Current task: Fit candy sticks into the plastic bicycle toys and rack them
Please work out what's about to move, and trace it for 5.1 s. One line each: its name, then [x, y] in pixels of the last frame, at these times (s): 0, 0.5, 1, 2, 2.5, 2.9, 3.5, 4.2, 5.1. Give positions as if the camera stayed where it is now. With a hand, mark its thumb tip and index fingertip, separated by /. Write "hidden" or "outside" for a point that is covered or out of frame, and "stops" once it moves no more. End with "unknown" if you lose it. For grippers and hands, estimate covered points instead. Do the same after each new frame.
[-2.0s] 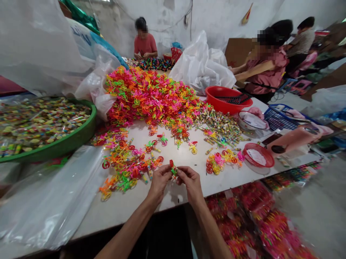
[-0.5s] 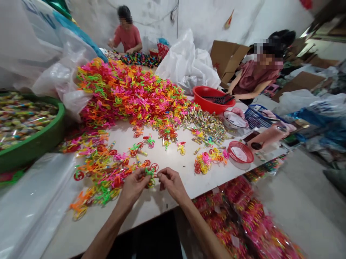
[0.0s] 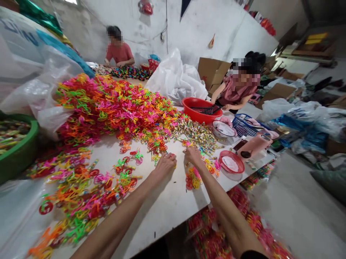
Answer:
yellow toy bicycle with red wheel: [172, 160] [158, 189] [157, 202] [127, 185] hidden hidden hidden hidden hidden
green toy bicycle with red wheels: [137, 156] [137, 156] [137, 156] [137, 159] [146, 176] [145, 196] [138, 198] [127, 165] [127, 165]
orange toy bicycle with red wheels: [125, 147] [125, 147] [125, 147] [125, 147] [125, 147] [125, 147] [125, 147] [125, 147] [136, 179]
wrapped candy stick: hidden [167, 185] [164, 199] hidden hidden hidden hidden hidden hidden
wrapped candy stick: hidden hidden hidden [183, 161] [159, 179] [151, 196] [143, 199] hidden hidden
wrapped candy stick: hidden hidden hidden hidden [136, 154] [136, 154] [136, 154] [133, 153] [137, 187]
left hand: [173, 164]/[179, 165] [160, 191]/[162, 181] [159, 204]/[162, 195] [134, 157]/[138, 158] [145, 175]/[145, 175] [143, 200]/[142, 190] [133, 203]/[131, 193] [102, 167]/[104, 161] [130, 181]/[130, 178]
right hand: [186, 151]/[186, 151] [170, 182]/[166, 184] [167, 195]/[166, 197] [187, 159]/[186, 160] [162, 179]/[161, 182] [155, 194]/[154, 195] [146, 192]/[144, 197] [135, 154]/[138, 153] [140, 184]/[143, 181]

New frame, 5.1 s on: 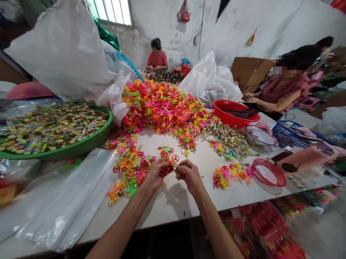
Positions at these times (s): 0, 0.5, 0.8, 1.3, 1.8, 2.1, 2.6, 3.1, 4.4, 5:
orange toy bicycle with red wheels: [171, 164] [174, 176] [172, 179] hidden hidden hidden hidden hidden hidden hidden
green toy bicycle with red wheels: hidden hidden hidden hidden hidden hidden hidden [183, 145] [175, 180] hidden
wrapped candy stick: [176, 168] [179, 178] [175, 181] hidden hidden hidden hidden hidden hidden hidden
wrapped candy stick: hidden hidden hidden hidden hidden hidden [188, 152] [197, 158] [180, 179] hidden
left hand: [171, 163]/[170, 161] [175, 178]/[173, 177] [175, 179]/[172, 182] [180, 146]/[182, 145] [163, 146]/[164, 144] [158, 148]/[159, 148] [180, 146]/[185, 144] [187, 149]/[186, 144] [176, 175]/[172, 178] [182, 146]/[184, 146]
right hand: [178, 167]/[180, 165] [183, 175]/[182, 176] [178, 177]/[179, 180] [196, 146]/[197, 146] [201, 151]/[200, 148] [169, 152]/[168, 151] [188, 152]/[186, 153] [195, 157]/[194, 157] [182, 176]/[180, 174] [182, 155]/[182, 155]

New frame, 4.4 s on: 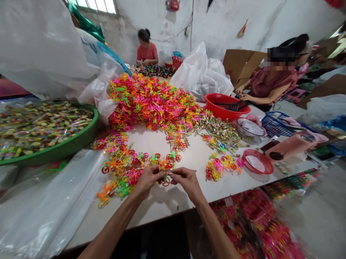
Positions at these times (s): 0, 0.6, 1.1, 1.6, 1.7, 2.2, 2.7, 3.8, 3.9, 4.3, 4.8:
orange toy bicycle with red wheels: hidden hidden hidden [177, 162] [178, 167] [174, 171] [170, 173] [163, 162] hidden hidden hidden
orange toy bicycle with red wheels: hidden [179, 144] [182, 159] [186, 157] [186, 157] [186, 157] [186, 157] [187, 158] [186, 164] [181, 170] [168, 170]
wrapped candy stick: hidden hidden hidden [194, 161] [188, 166] [184, 171] [176, 177] hidden hidden hidden hidden
left hand: [167, 171]/[164, 174] [174, 142]/[176, 141] unknown
right hand: [173, 172]/[172, 170] [174, 151]/[175, 151] [185, 158]/[186, 157] [189, 161]/[193, 161] [187, 164]/[190, 164] [181, 172]/[184, 169] [176, 173]/[178, 172] [196, 160]/[197, 161] [194, 166]/[197, 165] [188, 171]/[189, 169] [172, 169]/[173, 170]

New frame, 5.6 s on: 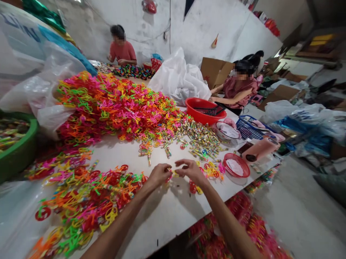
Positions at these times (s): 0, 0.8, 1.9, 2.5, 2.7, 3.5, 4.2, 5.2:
pink toy bicycle with yellow wheels: [169, 176] [162, 189] [154, 198] hidden hidden hidden hidden hidden
green toy bicycle with blue wheels: [204, 153] hidden hidden [203, 155] [194, 159] [186, 175] [173, 204] [143, 181]
left hand: [173, 172]/[173, 166] [163, 189]/[161, 188] [159, 195]/[155, 197] [144, 175]/[144, 163] [177, 172]/[179, 165] unknown
right hand: [179, 166]/[178, 162] [172, 183]/[175, 180] [164, 198]/[166, 195] [206, 156]/[206, 154] [199, 159]/[198, 155] [185, 161]/[185, 163] [180, 196]/[178, 197] [185, 183]/[186, 172]

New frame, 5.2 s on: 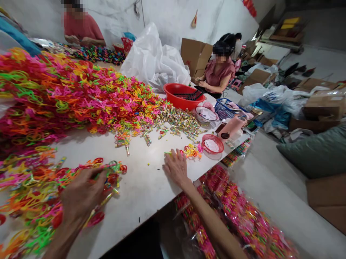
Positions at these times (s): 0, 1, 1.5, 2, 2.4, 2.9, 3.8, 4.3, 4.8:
pink and red toy bicycle: hidden [118, 135] [116, 146] [119, 187] [121, 187] [116, 197] [105, 217] [95, 232] [100, 227]
left hand: [105, 172]/[102, 168] [109, 148]/[120, 142] [119, 143]/[115, 138] [126, 182]/[122, 181] [124, 189]/[125, 179] [118, 197]/[120, 184] [111, 214]/[110, 206] [100, 226]/[100, 219] [104, 224]/[105, 216]
right hand: [164, 165]/[164, 155] [166, 141]/[165, 139] [152, 154]/[152, 155] [138, 177]/[146, 173] [136, 180]/[137, 177] [129, 190]/[128, 190] [114, 211]/[117, 214] [106, 222]/[108, 226] [110, 221]/[113, 222]

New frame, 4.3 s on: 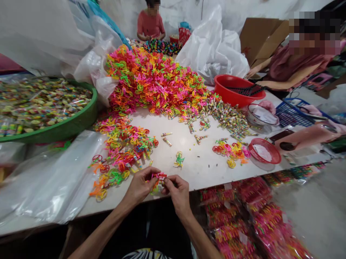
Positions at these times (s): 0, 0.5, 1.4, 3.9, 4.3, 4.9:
clump of pink toy bicycles: hidden hidden hidden [155, 93] [163, 106] [171, 114]
left hand: [162, 177]/[161, 173] [163, 177]/[163, 172] [162, 174]/[162, 169] [157, 103]/[154, 102] [169, 117]/[169, 117] [178, 134]/[179, 127]
right hand: [165, 177]/[165, 180] [167, 177]/[167, 179] [167, 174]/[164, 178] [189, 134]/[188, 135] [190, 134]/[188, 134] [197, 137]/[195, 134]

